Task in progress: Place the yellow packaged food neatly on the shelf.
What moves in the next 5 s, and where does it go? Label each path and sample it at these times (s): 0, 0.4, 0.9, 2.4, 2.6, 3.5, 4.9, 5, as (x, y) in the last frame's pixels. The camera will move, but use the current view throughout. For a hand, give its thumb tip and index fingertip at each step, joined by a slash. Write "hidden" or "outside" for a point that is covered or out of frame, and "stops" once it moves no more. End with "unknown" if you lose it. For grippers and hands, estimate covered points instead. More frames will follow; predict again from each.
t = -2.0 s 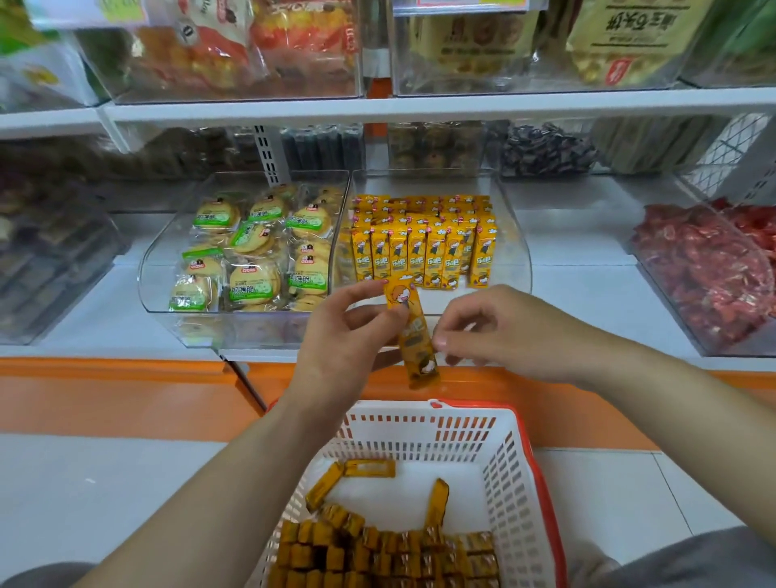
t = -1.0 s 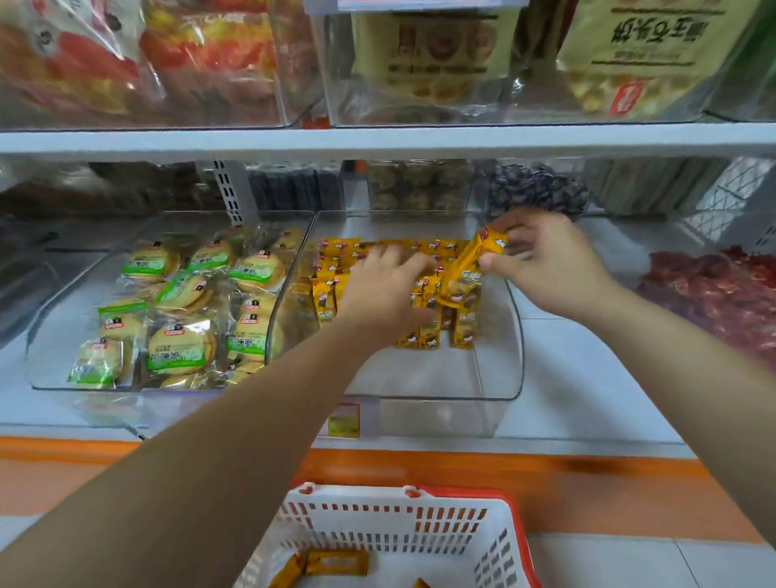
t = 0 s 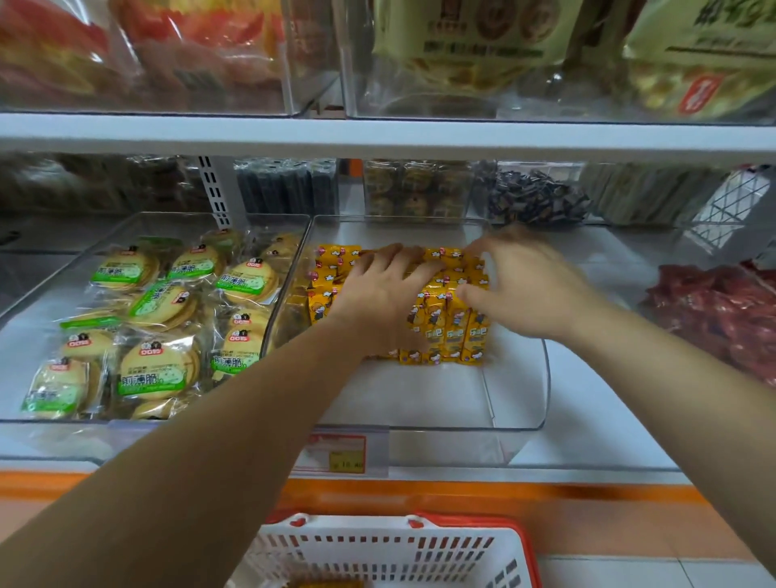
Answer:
yellow snack packet: hidden hidden hidden outside outside outside (286, 570) (281, 555)
left hand: (429, 343)/(438, 256) (428, 347)/(447, 261) (482, 335)/(485, 263) outside outside outside (307, 571)/(306, 582) (306, 574)/(314, 568)
right hand: (454, 292)/(470, 256) (481, 314)/(491, 259) (486, 342)/(508, 262) outside outside outside outside/(327, 581) outside/(323, 567)

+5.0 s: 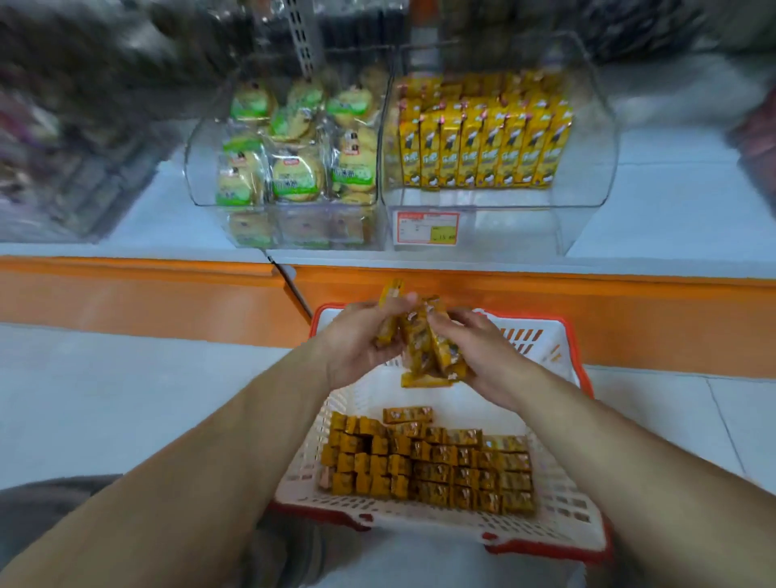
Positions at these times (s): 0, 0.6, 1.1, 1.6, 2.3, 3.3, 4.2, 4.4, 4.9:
yellow snack packet: (446, 343) (496, 242) (467, 216) (498, 183) (424, 131) (400, 151) stops
yellow snack packet: (388, 314) (399, 211) (378, 185) (312, 158) (274, 131) (323, 159) (327, 174) (316, 176) (308, 168)
yellow snack packet: (417, 338) (439, 229) (419, 209) (360, 185) (325, 165) (368, 182) (409, 171) (437, 156) (438, 159)
yellow snack packet: hidden hidden hidden hidden hidden hidden (369, 193) (358, 190) (345, 182)
left hand: (416, 296)/(418, 302) (467, 192)/(446, 213) (445, 170)/(443, 187) (381, 152)/(376, 164) (345, 123)/(337, 142) (382, 144)/(388, 165) (372, 157)/(379, 172) (356, 166)/(360, 172) (343, 152)/(335, 160)
right hand: (424, 313)/(421, 311) (490, 185)/(446, 198) (464, 168)/(435, 174) (503, 133)/(475, 160) (421, 148)/(423, 110) (387, 192)/(390, 163) (386, 162)/(413, 117) (427, 126)/(447, 103) (427, 154)/(439, 123)

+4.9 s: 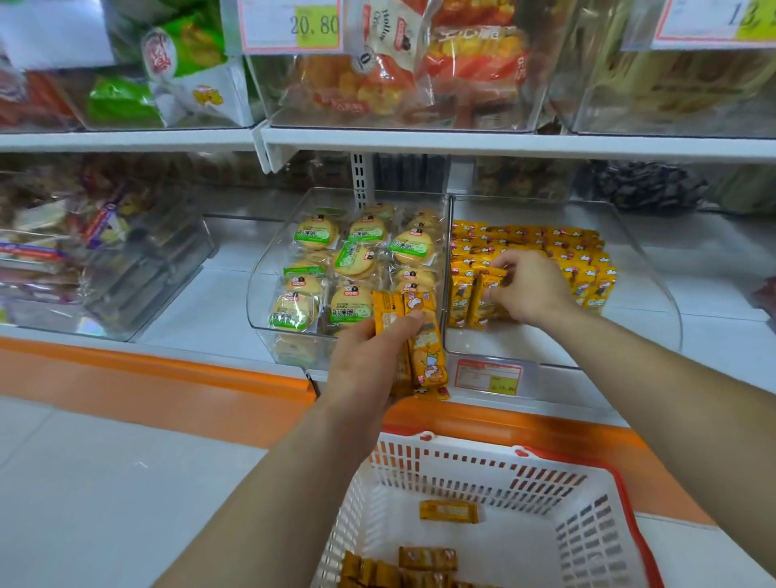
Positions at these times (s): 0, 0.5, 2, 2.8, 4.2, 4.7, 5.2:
yellow snack packet: (386, 321) (388, 322) (436, 318) (488, 348) (545, 299) (519, 306) (528, 314)
yellow snack packet: (424, 342) (427, 345) (511, 300) (501, 305) stops
left hand: (423, 311)/(412, 316) (426, 312)/(410, 320) (452, 320)/(455, 325) (526, 362)/(490, 326) (475, 344)/(425, 303) (479, 346)/(435, 321) (490, 496)/(474, 471)
right hand: (478, 293)/(490, 264) (488, 292)/(507, 268) (515, 286)/(517, 270) (527, 332)/(519, 331) (544, 301)/(555, 263) (527, 302)/(540, 277) (523, 488)/(530, 473)

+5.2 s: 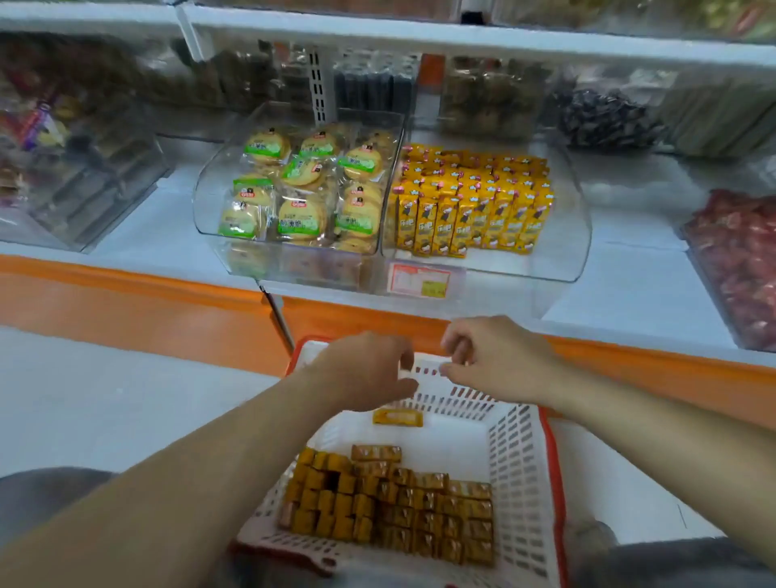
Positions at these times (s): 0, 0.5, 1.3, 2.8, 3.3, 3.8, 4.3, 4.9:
yellow snack packet: (398, 417) (398, 417) (422, 438) (495, 315) (496, 305) (436, 322) (377, 406) (378, 415)
yellow snack packet: hidden hidden hidden (408, 316) (367, 433) (367, 433) (367, 433) (358, 417)
yellow snack packet: hidden hidden hidden (466, 336) (467, 341) (400, 341) (305, 413) (318, 396)
yellow snack packet: hidden hidden (388, 464) (423, 361) (427, 366) (371, 341) (281, 412) (294, 395)
left hand: (415, 381)/(406, 364) (378, 454)/(371, 430) (397, 470)/(381, 452) (430, 314)/(442, 337) (441, 346)/(430, 332) (417, 334)/(394, 323) (309, 431)/(283, 403) (323, 408)/(296, 385)
right hand: (440, 370)/(447, 358) (410, 432)/(408, 416) (420, 460)/(431, 459) (439, 328)/(444, 309) (438, 331)/(443, 313) (413, 315)/(404, 312) (368, 427)/(382, 420) (362, 424)/(366, 423)

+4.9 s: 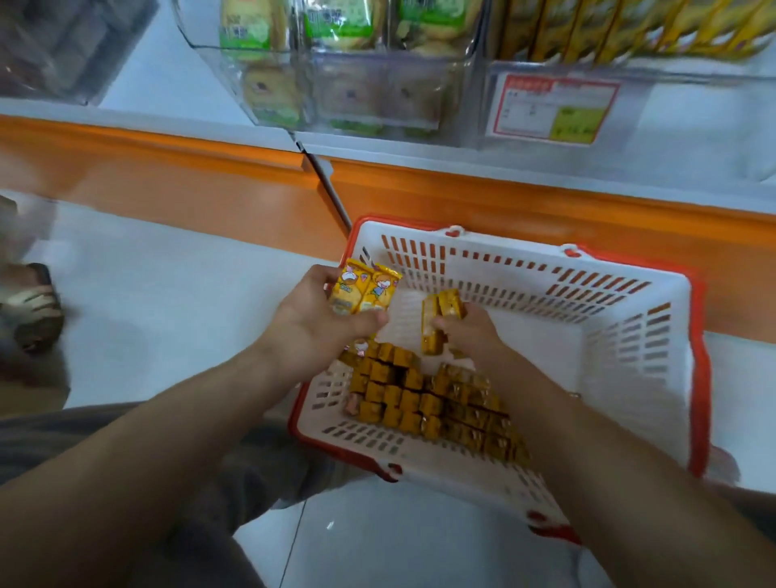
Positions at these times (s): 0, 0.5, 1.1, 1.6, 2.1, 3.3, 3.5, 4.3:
yellow snack packet: (452, 313) (617, 247) outside outside outside outside outside outside
yellow snack packet: (432, 324) hidden hidden hidden hidden outside outside outside
yellow snack packet: (378, 293) (455, 228) (630, 55) (556, 57) outside outside outside outside
yellow snack packet: (349, 291) (405, 235) (528, 55) (468, 55) (457, 1) outside outside (547, 16)
left hand: (386, 309)/(351, 278) (478, 225)/(447, 219) outside/(618, 39) (679, 61)/(555, 40) outside (649, 1)/outside outside (772, 27)/(637, 18)
right hand: (432, 320)/(437, 320) (557, 246)/(536, 223) outside/(757, 66) outside outside outside outside outside

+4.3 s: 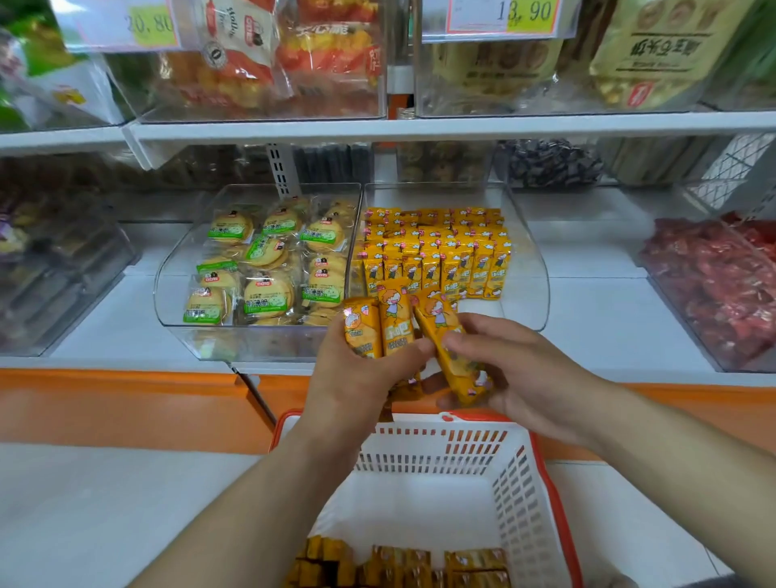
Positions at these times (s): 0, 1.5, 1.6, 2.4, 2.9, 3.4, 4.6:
yellow snack packet: (450, 346) (467, 283) (466, 282) (466, 282) (466, 282) (466, 282) hidden
yellow snack packet: (396, 327) (397, 329) (411, 334) (506, 274) (485, 282) (484, 273) hidden
yellow snack packet: (363, 333) (365, 330) (380, 344) (396, 352) (389, 341) (424, 344) (525, 259)
left hand: (434, 346)/(405, 324) (420, 329)/(396, 310) (424, 339)/(407, 314) (432, 344)/(417, 333) (420, 325)/(408, 312) (448, 368)/(444, 318) (483, 279)/(480, 233)
right hand: (444, 343)/(416, 331) (463, 266)/(473, 250) (457, 280)/(461, 274) (519, 277)/(511, 251) (484, 271)/(478, 249) (481, 292)/(480, 284) (516, 249)/(536, 236)

